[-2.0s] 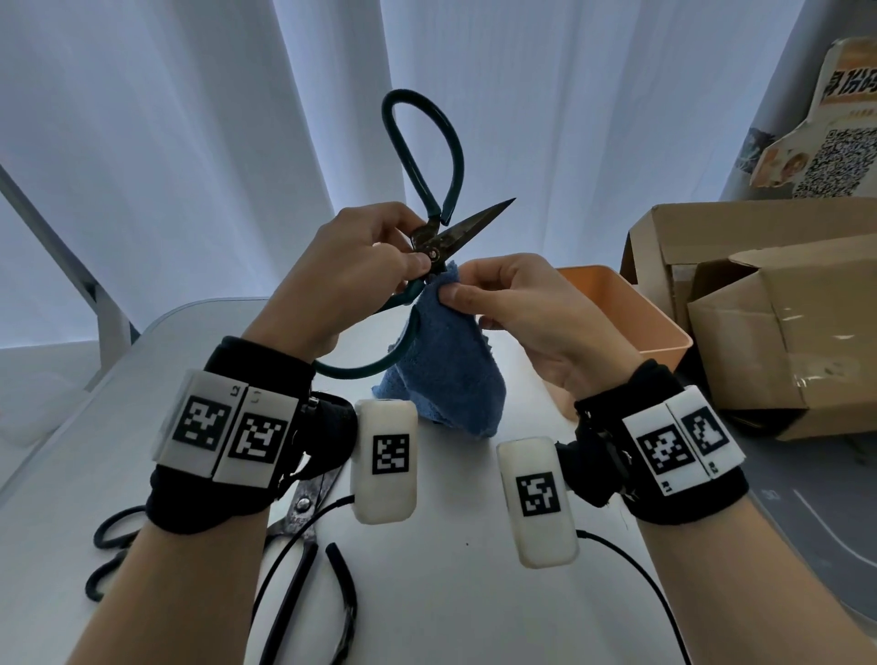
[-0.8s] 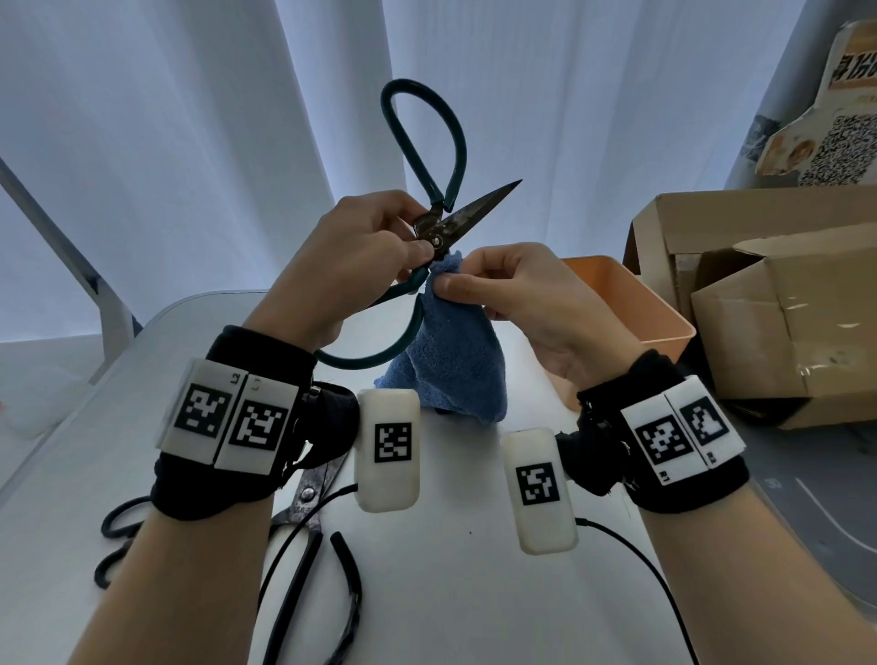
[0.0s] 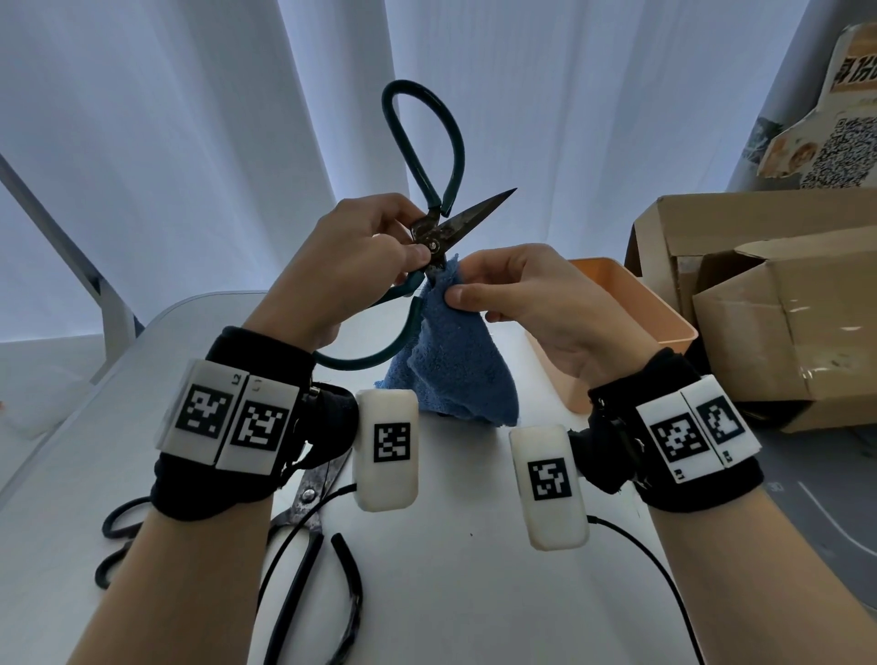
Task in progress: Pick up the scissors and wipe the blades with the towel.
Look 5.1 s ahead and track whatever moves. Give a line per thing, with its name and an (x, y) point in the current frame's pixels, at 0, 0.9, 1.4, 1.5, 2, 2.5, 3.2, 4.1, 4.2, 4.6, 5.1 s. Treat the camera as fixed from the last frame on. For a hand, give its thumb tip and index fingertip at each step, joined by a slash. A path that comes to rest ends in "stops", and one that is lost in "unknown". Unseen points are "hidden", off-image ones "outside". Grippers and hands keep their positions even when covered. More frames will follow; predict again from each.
teal-handled scissors: (433, 244) (414, 235) (432, 238) (434, 243) (436, 233) (434, 235) (436, 242) (430, 240) (429, 241) (434, 242) (424, 238)
blue towel: (454, 354) (469, 327) (461, 340) (462, 347) (463, 339) (461, 346) (461, 348) (457, 350) (458, 357) (459, 357) (475, 353)
left hand: (421, 248)/(436, 232) (404, 239)/(421, 227) (420, 241)/(437, 230) (421, 246)/(438, 233) (421, 238)/(441, 228) (419, 241)/(438, 230) (421, 247)/(438, 237) (414, 246)/(431, 234) (414, 249)/(430, 236) (417, 247)/(435, 234) (409, 247)/(427, 236)
right hand: (452, 296)/(442, 289) (503, 270)/(482, 259) (446, 284)/(467, 265) (448, 294)/(466, 267) (438, 283)/(469, 270) (444, 295)/(469, 264) (436, 298)/(490, 272) (435, 292)/(470, 276) (444, 305)/(470, 277) (441, 308)/(468, 280) (493, 289)/(480, 263)

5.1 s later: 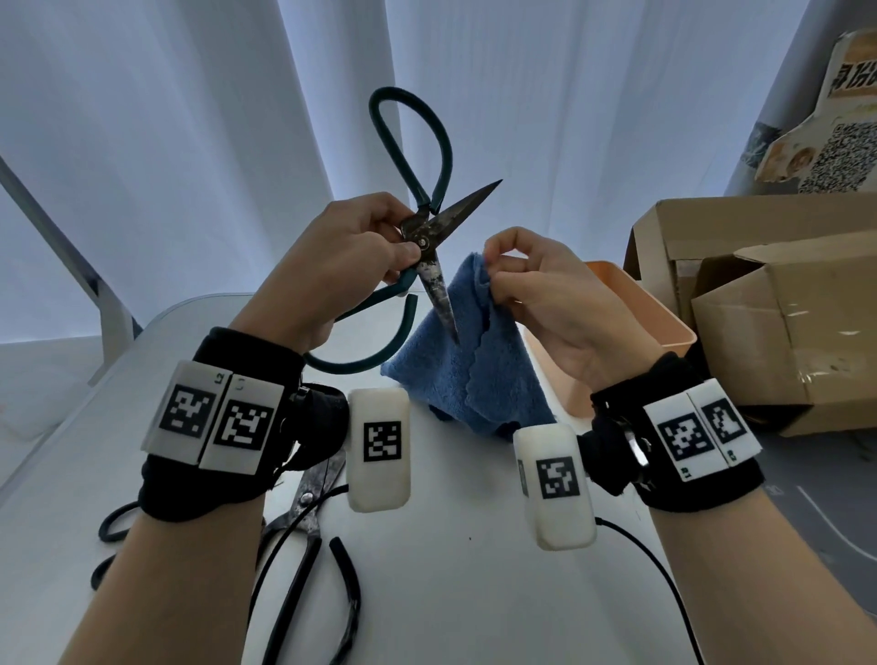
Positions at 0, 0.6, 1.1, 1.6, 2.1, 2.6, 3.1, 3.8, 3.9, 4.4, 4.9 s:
teal-handled scissors: (423, 241) (426, 231) (440, 232) (444, 240) (437, 237) (431, 244) (417, 235) (397, 223) (398, 223) (378, 219) (422, 235)
blue towel: (474, 357) (460, 357) (461, 351) (471, 358) (466, 352) (459, 363) (460, 369) (462, 377) (463, 377) (480, 357) (452, 351)
left hand: (408, 250)/(427, 239) (411, 237)/(430, 227) (433, 244)/(447, 235) (432, 243)/(448, 234) (425, 242)/(439, 235) (421, 246)/(432, 238) (409, 234)/(418, 225) (384, 223)/(394, 216) (388, 222)/(398, 216) (369, 217)/(381, 209) (410, 232)/(419, 224)
right hand: (492, 293)/(480, 266) (437, 275)/(422, 286) (444, 252)/(426, 278) (446, 265)/(426, 265) (439, 264)/(429, 270) (436, 290)/(430, 284) (432, 299)/(427, 297) (424, 297)/(453, 309) (429, 313)/(453, 308) (479, 270)/(468, 264) (450, 257)/(451, 246)

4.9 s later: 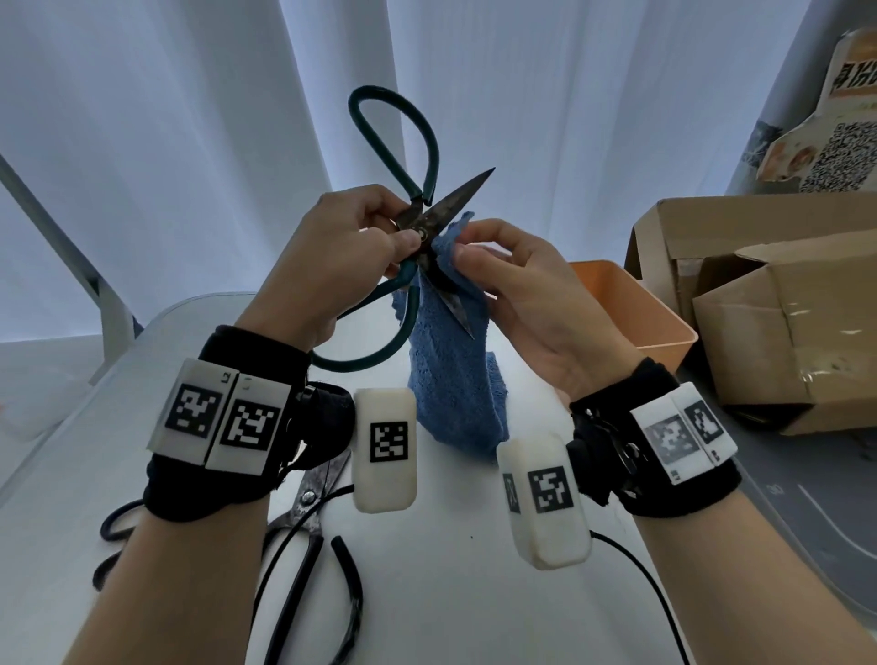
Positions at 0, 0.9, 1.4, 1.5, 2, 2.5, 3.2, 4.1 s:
teal-handled scissors: (423, 234) (436, 234) (424, 233) (428, 237) (424, 233) (408, 221) (395, 219) (442, 243)
blue towel: (454, 350) (459, 361) (457, 373) (456, 373) (457, 376) (459, 380) (462, 388) (462, 372)
left hand: (412, 231)/(421, 223) (421, 233)/(435, 225) (414, 228)/(423, 221) (416, 230)/(425, 222) (413, 229)/(422, 223) (397, 219)/(408, 213) (385, 220)/(398, 213) (427, 248)/(440, 243)
right hand: (452, 256)/(452, 245) (438, 280)/(447, 248) (431, 282)/(442, 265) (437, 297)/(439, 261) (439, 300)/(446, 270) (433, 288)/(448, 274) (432, 299)/(445, 281) (445, 273)/(452, 254)

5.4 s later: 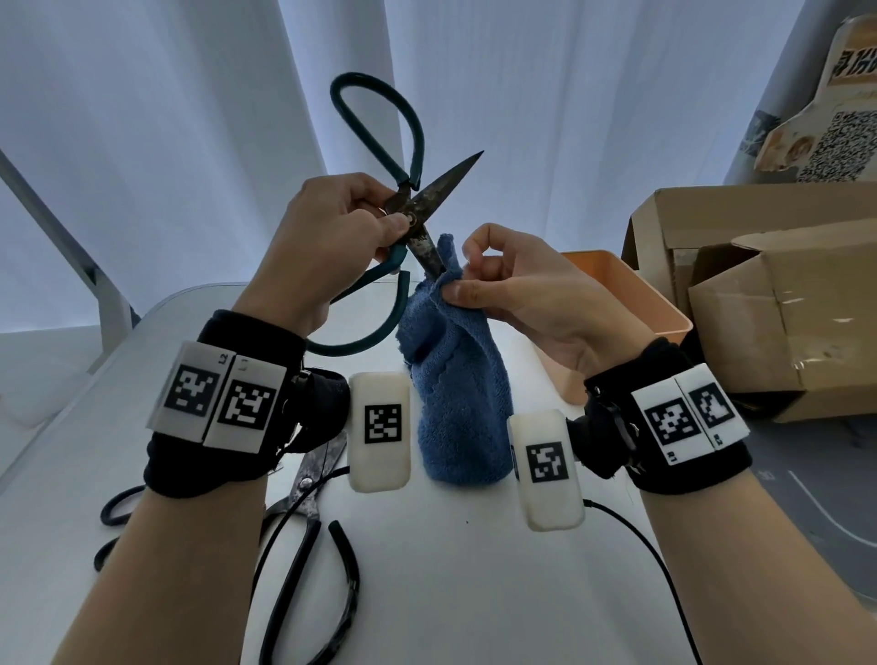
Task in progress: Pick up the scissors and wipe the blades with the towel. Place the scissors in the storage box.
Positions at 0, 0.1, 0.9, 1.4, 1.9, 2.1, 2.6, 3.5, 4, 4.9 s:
teal-handled scissors: (410, 219) (405, 218) (357, 159) (440, 173) (461, 165) (471, 183) (558, 212) (609, 298) (630, 307) (638, 324)
blue towel: (458, 370) (457, 375) (468, 411) stops
left hand: (400, 217)/(409, 208) (394, 215)/(405, 207) (347, 159)/(351, 154) (425, 183)/(438, 196) (460, 186)/(456, 221) (491, 209)/(471, 233) (517, 279)/(527, 230) (581, 297)/(578, 304) (596, 306)/(582, 297) (426, 307)/(425, 310)
right hand: (443, 293)/(470, 267) (443, 299)/(468, 271) (443, 246)/(412, 277) (489, 208)/(461, 231) (508, 195)/(481, 215) (516, 197)/(490, 226) (595, 168)/(583, 204) (645, 265)/(648, 265) (677, 273)/(672, 278) (533, 264)/(513, 319)

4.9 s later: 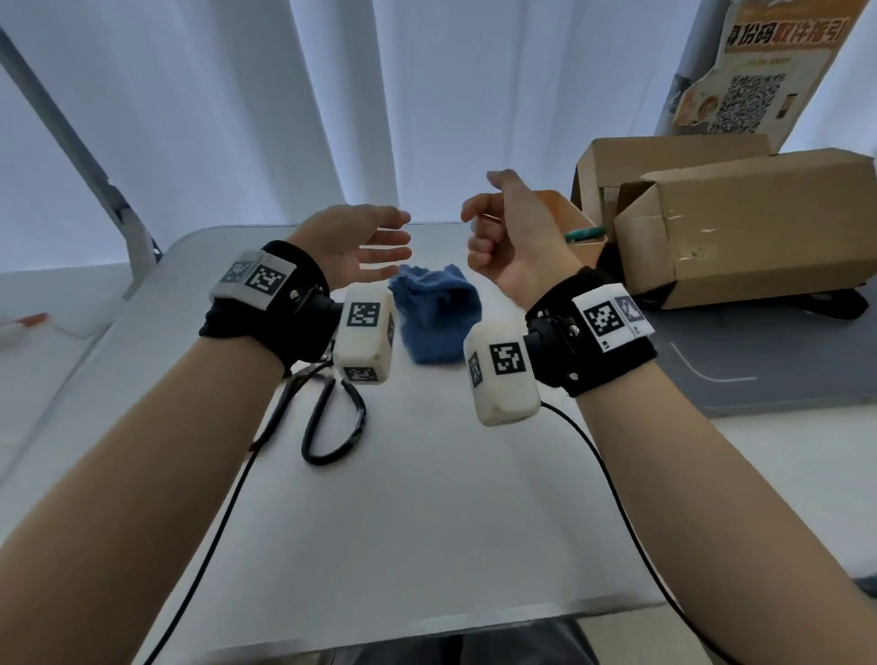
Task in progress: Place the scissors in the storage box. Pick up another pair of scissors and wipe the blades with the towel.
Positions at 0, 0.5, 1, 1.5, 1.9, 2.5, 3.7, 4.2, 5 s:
blue towel: (436, 314) (436, 314) (436, 314) (436, 314) (436, 314) (436, 314) (421, 244) (427, 255) (431, 253)
small black-handled scissors: (246, 355) (246, 355) (267, 350) (341, 240) (395, 216) (379, 206) (400, 199) (412, 211) (415, 209)
left hand: (409, 219)/(409, 224) (253, 361)/(263, 346) (259, 364)/(253, 359) (351, 240)/(348, 241) (404, 217)/(402, 225) (388, 211)/(386, 215) (406, 207)/(401, 222) (414, 223)/(402, 233) (420, 223)/(410, 233)
right hand: (485, 183)/(469, 216) (306, 284)/(304, 294) (334, 292)/(329, 299) (352, 258)/(350, 268) (404, 232)/(414, 227) (403, 283)/(405, 277) (440, 197)/(430, 193) (423, 204)/(435, 190) (424, 200)/(441, 185)

